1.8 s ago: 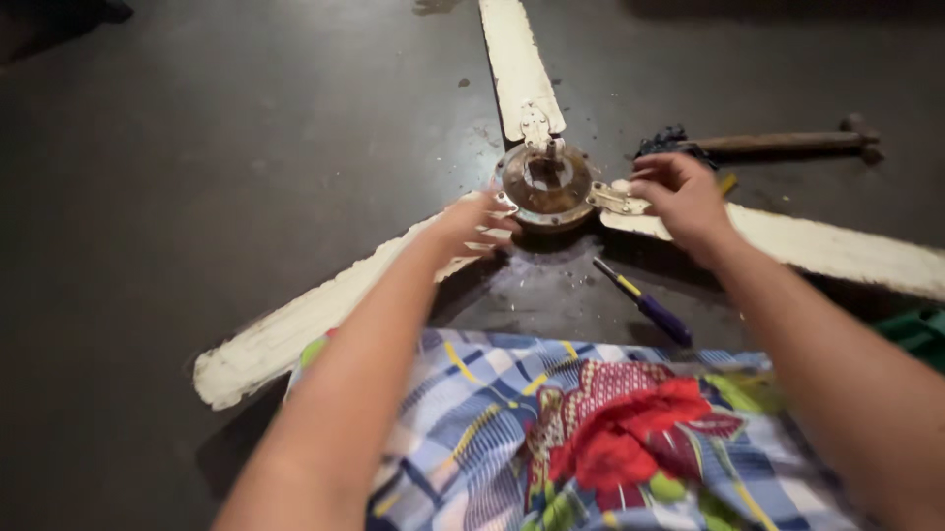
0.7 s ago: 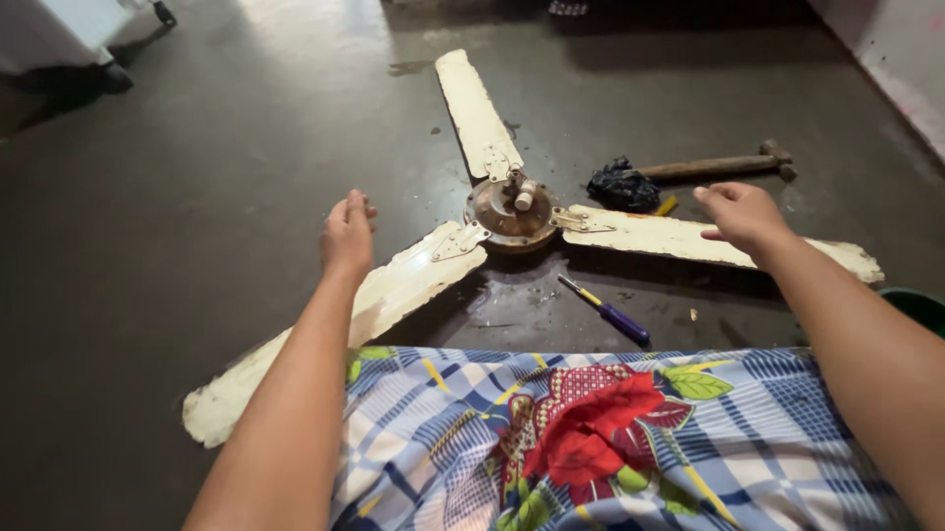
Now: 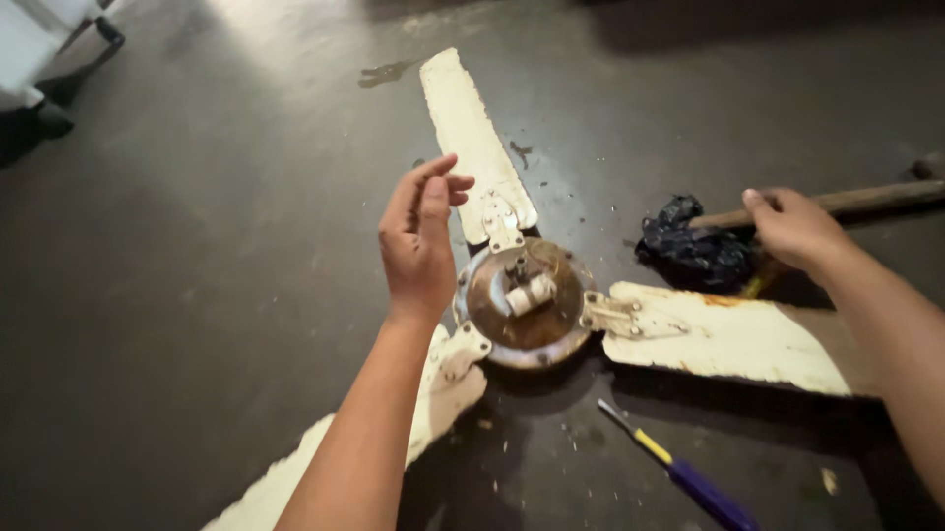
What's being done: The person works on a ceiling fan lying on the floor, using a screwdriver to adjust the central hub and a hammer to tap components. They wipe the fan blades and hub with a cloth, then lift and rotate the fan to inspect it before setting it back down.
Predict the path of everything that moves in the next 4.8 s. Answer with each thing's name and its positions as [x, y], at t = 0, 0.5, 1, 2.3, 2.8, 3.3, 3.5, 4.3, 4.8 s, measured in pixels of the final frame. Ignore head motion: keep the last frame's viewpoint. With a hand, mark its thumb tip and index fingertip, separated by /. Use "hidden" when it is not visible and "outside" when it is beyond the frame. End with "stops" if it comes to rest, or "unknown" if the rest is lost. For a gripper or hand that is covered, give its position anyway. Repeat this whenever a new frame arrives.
wooden-handled hammer: [842, 202] [850, 214] outside [522, 361] [533, 368] [531, 362] [533, 369] [650, 309] [643, 342]
cream three-blade ceiling fan: [524, 302] [524, 302] [524, 302] [539, 313] stops
left hand: [430, 183]/[449, 163] [385, 162]/[427, 138] [274, 184]/[349, 154] [474, 384]/[432, 356] [474, 387]/[432, 357] [469, 385]/[430, 359] [471, 385]/[432, 358] [488, 370]/[446, 321] [549, 357]/[468, 277]
right hand: [745, 193]/[771, 190] [754, 207]/[782, 215] outside [540, 430]/[554, 446] [543, 426]/[557, 445] [545, 428]/[557, 448] [547, 427]/[555, 445] [671, 356]/[642, 368] [666, 372]/[641, 388]

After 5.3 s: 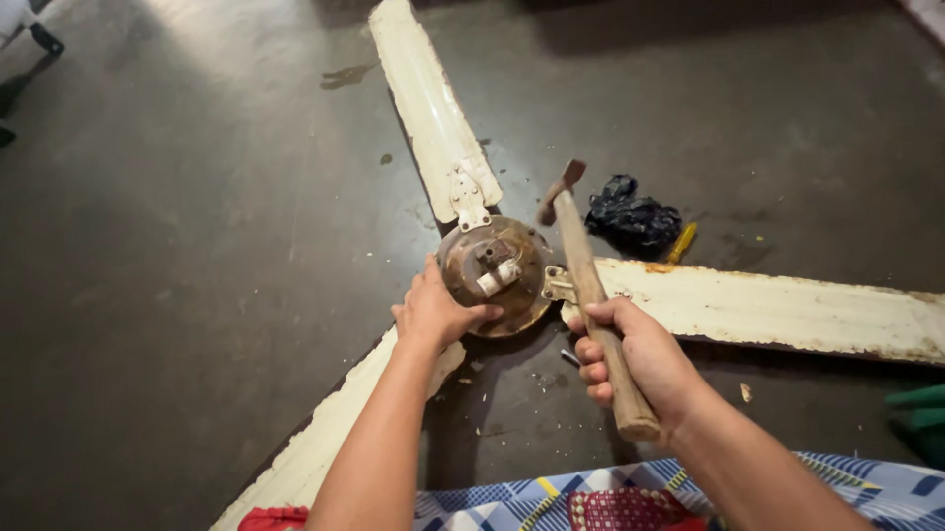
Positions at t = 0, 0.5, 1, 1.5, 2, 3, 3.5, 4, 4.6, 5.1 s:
wooden-handled hammer: [588, 288] [575, 286] [570, 289] [568, 286] [587, 273] [590, 301] [589, 301] [586, 298] [660, 247] [654, 290]
right hand: [597, 307]/[578, 325] [581, 308]/[561, 325] [581, 313]/[560, 330] [577, 303]/[554, 318] [590, 289]/[567, 301] [585, 329]/[588, 307] [584, 325]/[590, 301] [582, 323]/[587, 297] [640, 264]/[645, 258] [673, 360]/[667, 292]

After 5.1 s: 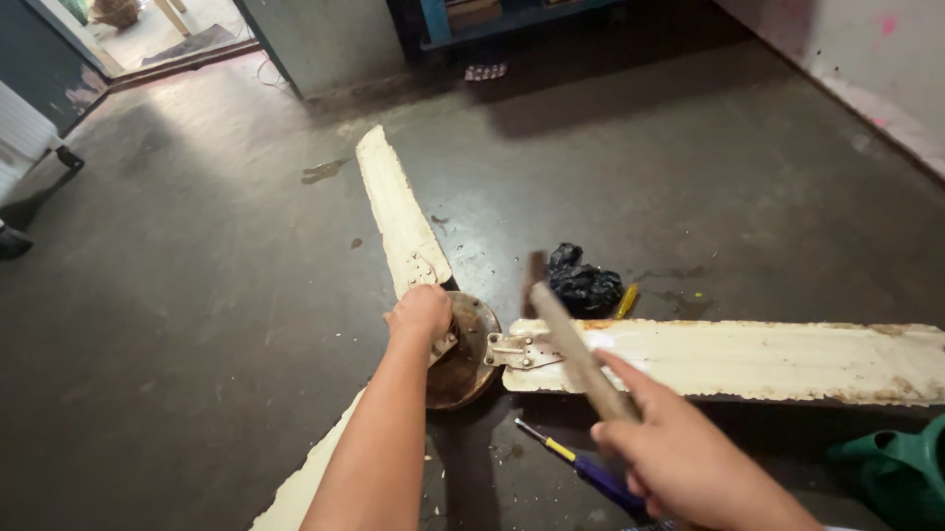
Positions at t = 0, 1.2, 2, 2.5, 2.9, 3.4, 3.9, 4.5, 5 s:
wooden-handled hammer: [582, 361] [537, 382] [661, 244] [742, 230] [738, 252] stops
left hand: [435, 287]/[431, 298] [431, 291]/[428, 300] [427, 282]/[426, 292] [422, 278]/[417, 289] [372, 311]/[356, 301] [249, 400]/[285, 394] [132, 469]/[229, 426] [139, 470]/[232, 437] [148, 463]/[237, 435]
right hand: [602, 431]/[600, 361] [551, 449]/[544, 366] [650, 270]/[657, 254] [705, 252]/[716, 250] [702, 242]/[706, 238] [647, 306]/[643, 295] [817, 330]/[708, 340] [812, 327]/[705, 337] [791, 327]/[689, 336]

